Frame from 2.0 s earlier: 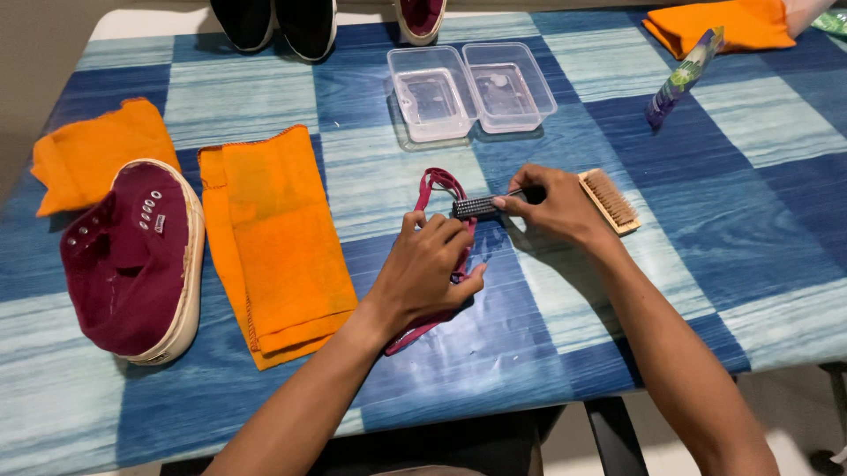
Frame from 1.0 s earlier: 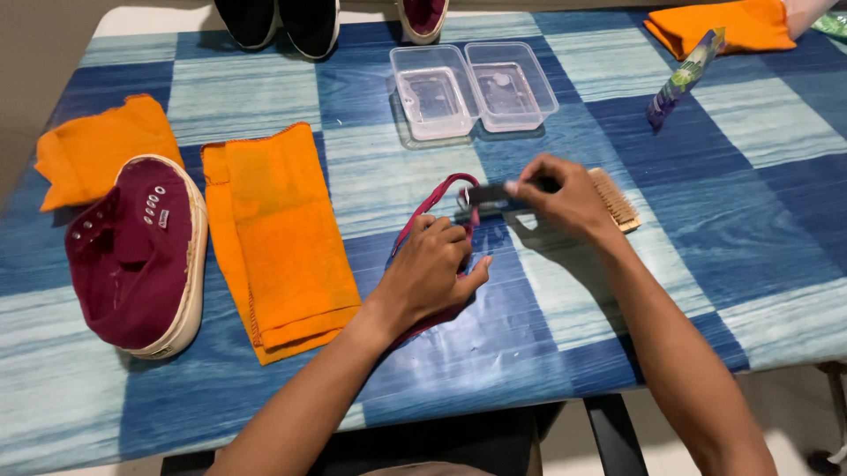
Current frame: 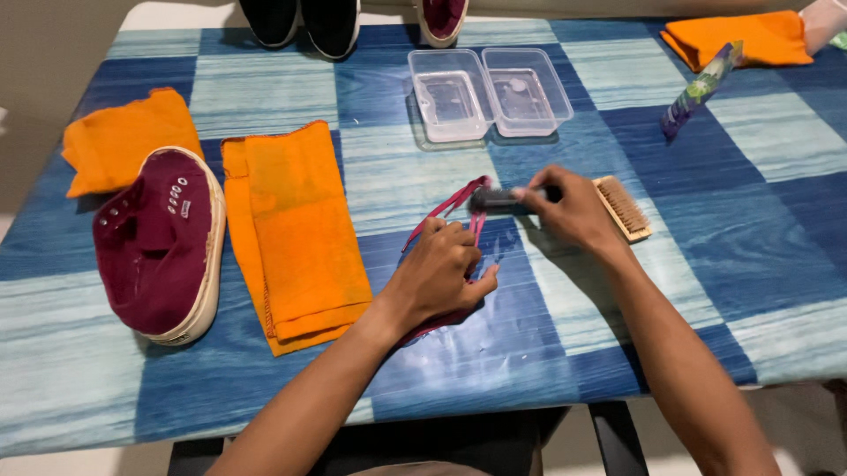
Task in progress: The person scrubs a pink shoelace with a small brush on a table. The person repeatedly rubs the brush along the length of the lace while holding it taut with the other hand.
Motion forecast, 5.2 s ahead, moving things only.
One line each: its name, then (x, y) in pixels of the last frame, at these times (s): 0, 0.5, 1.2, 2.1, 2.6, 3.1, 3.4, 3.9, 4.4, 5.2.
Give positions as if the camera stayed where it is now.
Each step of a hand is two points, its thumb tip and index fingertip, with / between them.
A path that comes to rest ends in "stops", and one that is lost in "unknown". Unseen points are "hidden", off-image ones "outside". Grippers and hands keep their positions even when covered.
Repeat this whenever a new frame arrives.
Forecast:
small black brush: (513, 197) (516, 205) (516, 211) (517, 205) (519, 185) (518, 174) (525, 189) (519, 190) (523, 179) (514, 201)
pink shoelace: (454, 257) (453, 255) (459, 257) (463, 260) (465, 258) stops
left hand: (494, 272)/(465, 279) (494, 274)/(472, 262) (493, 284)/(475, 269) (501, 298)/(471, 281) (502, 282)/(481, 253) (506, 291)/(475, 275) (499, 278)/(471, 261) (499, 282)/(466, 265) (498, 279)/(464, 272) (498, 280)/(464, 275)
right hand: (516, 199)/(529, 193) (517, 208)/(529, 203) (518, 213)/(526, 206) (520, 205)/(530, 195) (520, 184)/(533, 180) (516, 173)/(537, 168) (526, 186)/(540, 180) (520, 187)/(534, 183) (523, 179)/(539, 175) (515, 204)/(531, 192)

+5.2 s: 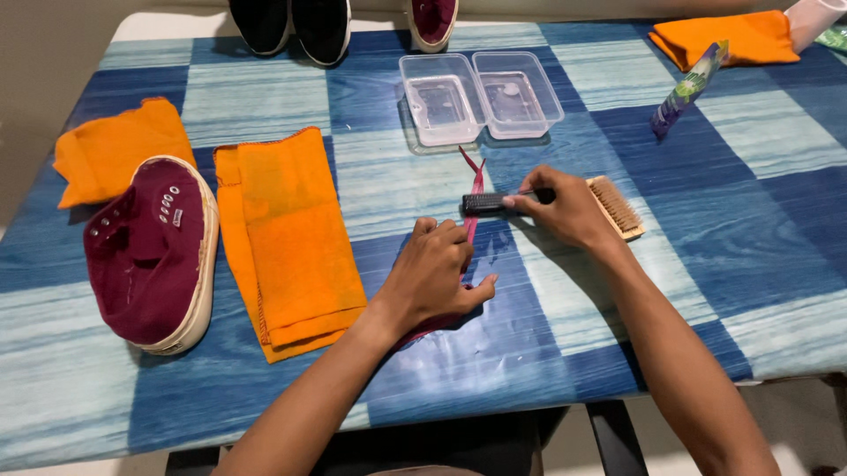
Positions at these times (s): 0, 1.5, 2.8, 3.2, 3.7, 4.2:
small black brush: (507, 201) (511, 192) (515, 186) (514, 188) (518, 192) (513, 195)
left hand: (492, 280)/(458, 276) (489, 282)/(455, 279) (495, 287)/(466, 257) (491, 286)/(457, 271) stops

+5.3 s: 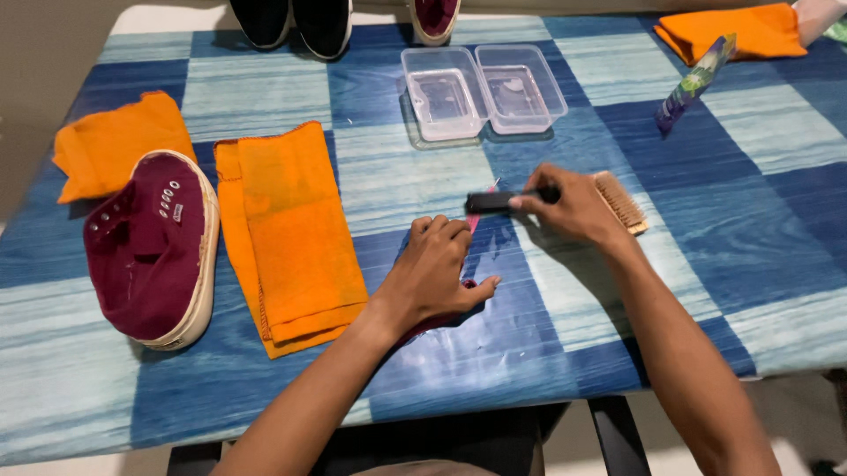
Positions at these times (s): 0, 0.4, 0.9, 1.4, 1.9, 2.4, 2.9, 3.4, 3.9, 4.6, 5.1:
small black brush: (511, 200) (516, 197) (532, 178) (520, 193) (512, 206) (521, 188) (530, 189) (533, 186) (538, 180) (516, 209) (534, 180)
left hand: (495, 285)/(461, 263) (495, 284)/(461, 264) (495, 282)/(460, 263) (493, 277)/(459, 265) (464, 249)/(455, 259) (472, 257)/(447, 242) (462, 256)/(454, 251) (462, 248)/(455, 251) stops
right hand: (515, 204)/(526, 191) (521, 201)/(530, 188) (531, 185)/(555, 175) (520, 199)/(532, 183) (515, 213)/(523, 195) (522, 194)/(537, 179) (534, 195)/(546, 180) (541, 193)/(553, 177) (541, 186)/(558, 170) (512, 218)/(520, 197) (534, 183)/(550, 173)

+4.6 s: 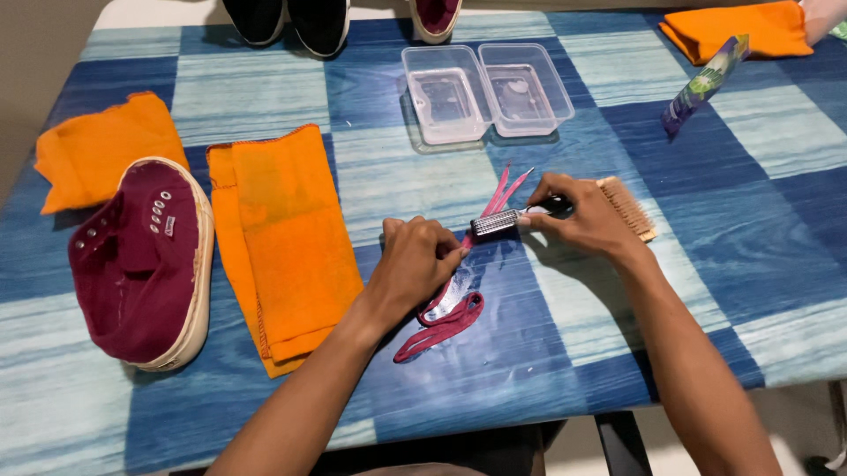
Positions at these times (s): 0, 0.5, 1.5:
small black brush: (520, 216) (538, 184) (562, 172)
right hand: (517, 225)/(525, 203) (538, 188)/(555, 177) (564, 179)/(588, 171)

